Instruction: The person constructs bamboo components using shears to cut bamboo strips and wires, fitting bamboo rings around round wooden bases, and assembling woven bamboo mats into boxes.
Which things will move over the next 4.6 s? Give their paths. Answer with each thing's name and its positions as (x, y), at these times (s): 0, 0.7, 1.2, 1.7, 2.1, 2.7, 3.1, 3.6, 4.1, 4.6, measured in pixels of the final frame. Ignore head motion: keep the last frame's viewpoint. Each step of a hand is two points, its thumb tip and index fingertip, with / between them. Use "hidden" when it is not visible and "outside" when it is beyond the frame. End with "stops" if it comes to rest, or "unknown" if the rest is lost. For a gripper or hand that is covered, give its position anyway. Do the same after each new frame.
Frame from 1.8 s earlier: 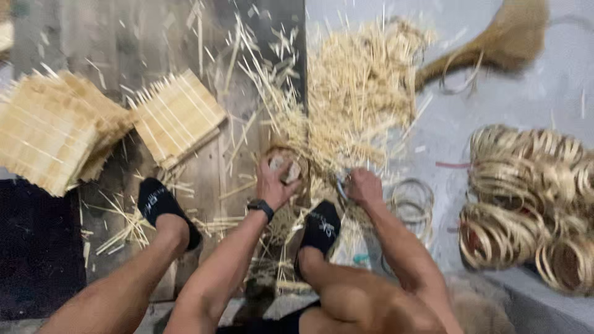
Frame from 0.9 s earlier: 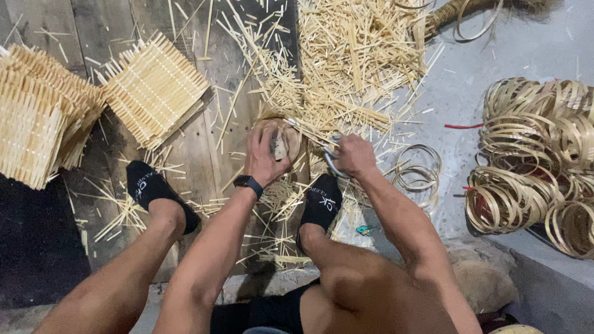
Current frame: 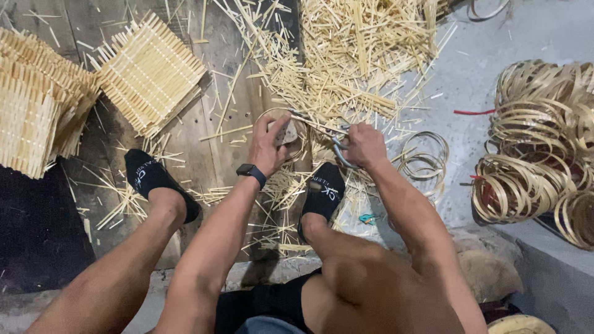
metal shears: (332, 137) (360, 113) (365, 114) stops
round wooden mold with handle: (284, 132) (300, 144) (300, 144) (299, 147) (295, 141) (289, 155) (278, 153) (319, 153) (287, 143) (268, 126)
round woven bamboo dish: (281, 121) (305, 132) (305, 132) (303, 159) (302, 155) (265, 157) (227, 182) (250, 149) hidden hidden
thin bamboo ring: hidden (290, 116) (300, 130) (293, 148) (291, 141) (293, 130) (284, 132) (275, 132) hidden hidden
left hand: (281, 148)/(286, 115) (274, 121)/(264, 110) (290, 133)/(286, 130) (276, 153)/(275, 149) (274, 155)/(274, 148) (283, 142)/(276, 133) (278, 123)/(281, 119) (254, 123)/(252, 119) (278, 129)/(272, 123) (176, 96)/(167, 92)
right hand: (340, 143)/(354, 134) (363, 135)/(376, 116) (312, 137)/(314, 138) (317, 148)/(318, 147) (312, 146)/(314, 150) (313, 139)/(312, 141) (288, 150)/(298, 144) (337, 143)/(334, 146) (320, 135)/(305, 131) (293, 142)/(291, 149)

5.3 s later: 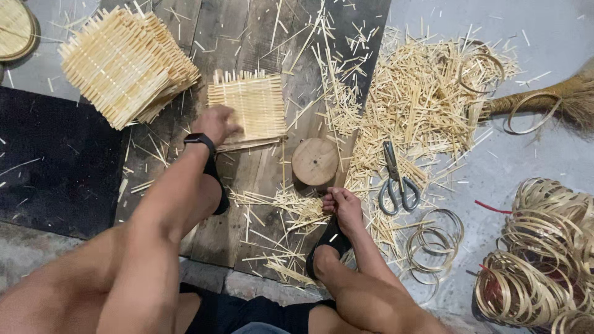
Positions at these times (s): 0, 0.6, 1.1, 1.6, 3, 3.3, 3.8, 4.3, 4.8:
woven bamboo mat: (247, 107) (236, 80) (315, 164) (320, 164) (327, 176) stops
thin bamboo ring: hidden hidden hidden hidden hidden hidden (438, 266) (391, 262) (364, 238)
left hand: (239, 130)/(233, 118) (205, 76)/(198, 75) (284, 156)/(280, 148) (283, 152)/(285, 149) (284, 160)/(261, 142) (275, 159)/(258, 142) (276, 162)/(267, 149) (358, 175)/(367, 185) (355, 195)/(345, 201)
right hand: (336, 190)/(329, 191) (340, 190)/(333, 190) (339, 180)/(345, 181) (350, 179)/(349, 175) (432, 209)/(435, 208) (462, 251)/(474, 256) (427, 254)/(428, 255) (399, 258)/(400, 255) (385, 213)/(389, 204)

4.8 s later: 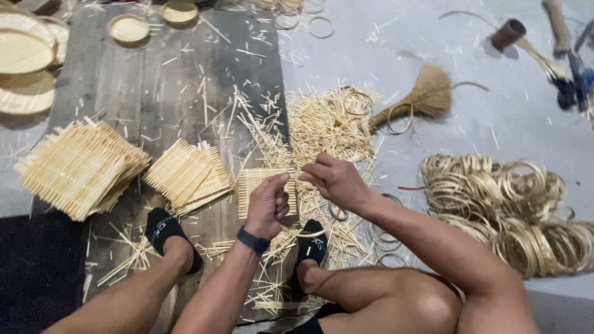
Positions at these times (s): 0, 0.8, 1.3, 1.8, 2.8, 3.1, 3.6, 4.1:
woven bamboo mat: (260, 190) (260, 190) (260, 190) (260, 190) (260, 190) (260, 190) (260, 190) (277, 194)
thin bamboo ring: (302, 204) (286, 182) (275, 184) (272, 205) (267, 198) (268, 200) (270, 205) (277, 201)
left hand: (284, 178)/(280, 186) (256, 158)/(267, 170) (251, 160)/(248, 174) (251, 170)/(246, 181) (247, 196)/(242, 196) (247, 200)/(243, 200) (247, 204)/(244, 203) (273, 183)/(271, 180)
right hand: (305, 178)/(306, 171) (295, 164)/(293, 166) (299, 155)/(300, 176) (287, 161)/(290, 177) (286, 192)/(288, 189) (286, 193)/(289, 191) (289, 199)/(291, 196) (270, 221)/(269, 232)

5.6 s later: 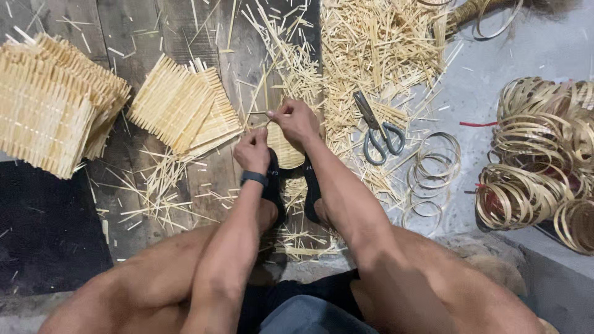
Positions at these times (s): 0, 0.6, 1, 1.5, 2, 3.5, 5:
metal shears: (378, 130) (378, 130) (373, 129) (358, 139) (349, 134) (349, 131) (344, 131)
round wooden mold with handle: hidden (296, 122) (295, 133) (298, 129) (302, 132) (303, 136) (311, 143)
woven bamboo mat: (284, 144) (303, 119) (318, 129) (323, 114) (323, 114) (333, 115) (349, 121)
thin bamboo ring: (278, 135) (298, 113) (302, 129) (304, 122) (305, 124) (307, 129) (313, 133)
left hand: (263, 130)/(260, 132) (289, 120)/(287, 107) (296, 155)/(290, 133) (311, 141)/(312, 117) (307, 147)/(298, 119) (308, 157)/(320, 133) (320, 154)/(325, 133)
right hand: (267, 115)/(283, 121) (411, 110)/(420, 108) (376, 154)/(385, 141) (357, 154)/(373, 139) (360, 141)/(370, 134) (361, 139)/(368, 131) (354, 144)/(365, 130)

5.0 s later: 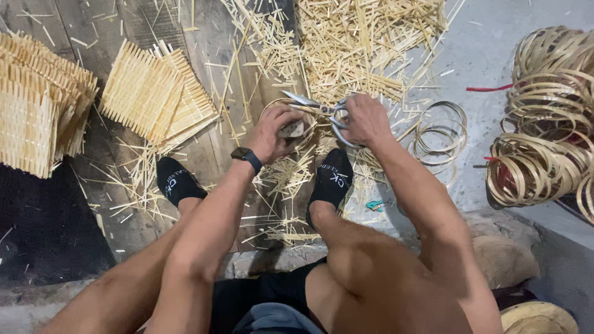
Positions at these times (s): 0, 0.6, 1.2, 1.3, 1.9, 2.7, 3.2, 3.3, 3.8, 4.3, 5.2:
metal shears: (325, 111) (380, 96) stops
round wooden mold with handle: (291, 125) (288, 133) (288, 133) (285, 135) (284, 132) (296, 125) (298, 116) (301, 115) (306, 115) (321, 120) (279, 103)
woven bamboo mat: (290, 113) (291, 135) (291, 135) (288, 153) (274, 157) (246, 149) (266, 137) (267, 137) (273, 132) outside hidden
thin bamboo ring: (288, 116) (292, 108) (288, 132) (286, 137) (284, 135) (285, 113) (291, 101) (291, 101) (289, 108) outside hidden
woven bamboo mat: (142, 91) (142, 91) (142, 91) (142, 91) (142, 91) (142, 91) (142, 91) (142, 91) (142, 91) (142, 91) (131, 62)
left hand: (297, 139)/(299, 116) (285, 108)/(279, 99) (264, 111)/(264, 104) (257, 125)/(265, 122) (266, 144)/(269, 138) (281, 128)/(271, 105) (280, 108)/(275, 100) (284, 106)/(282, 98) (276, 87)/(280, 101) (237, 79)/(239, 77) (183, 101)/(150, 72)
right hand: (340, 124)/(351, 107) (344, 122)/(353, 104) (314, 133)/(313, 134) (312, 133)/(311, 134) (309, 133)/(309, 137) (288, 137)/(308, 125) (291, 127)/(306, 102) (294, 126)/(307, 104) (299, 130)/(308, 106) (319, 125)/(324, 117) (309, 119)/(304, 128)

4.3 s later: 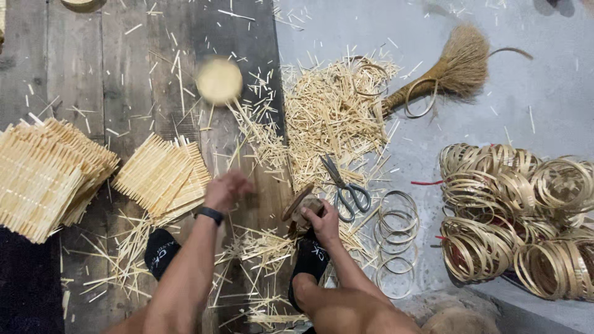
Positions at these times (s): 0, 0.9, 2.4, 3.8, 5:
round wooden mold with handle: (304, 206) (269, 194) hidden hidden hidden
woven bamboo mat: (153, 174) (160, 157) (266, 192) stops
thin bamboo ring: hidden hidden hidden (405, 212) (304, 235)
left hand: (238, 174)/(240, 173) (188, 190)/(165, 167) (244, 199)/(239, 198) (286, 227)/(291, 233) (283, 184)/(298, 190)
right hand: (304, 210)/(307, 205) (293, 207)/(289, 216) (291, 190)/(294, 188) (392, 226)/(391, 226) (302, 211)/(297, 203)

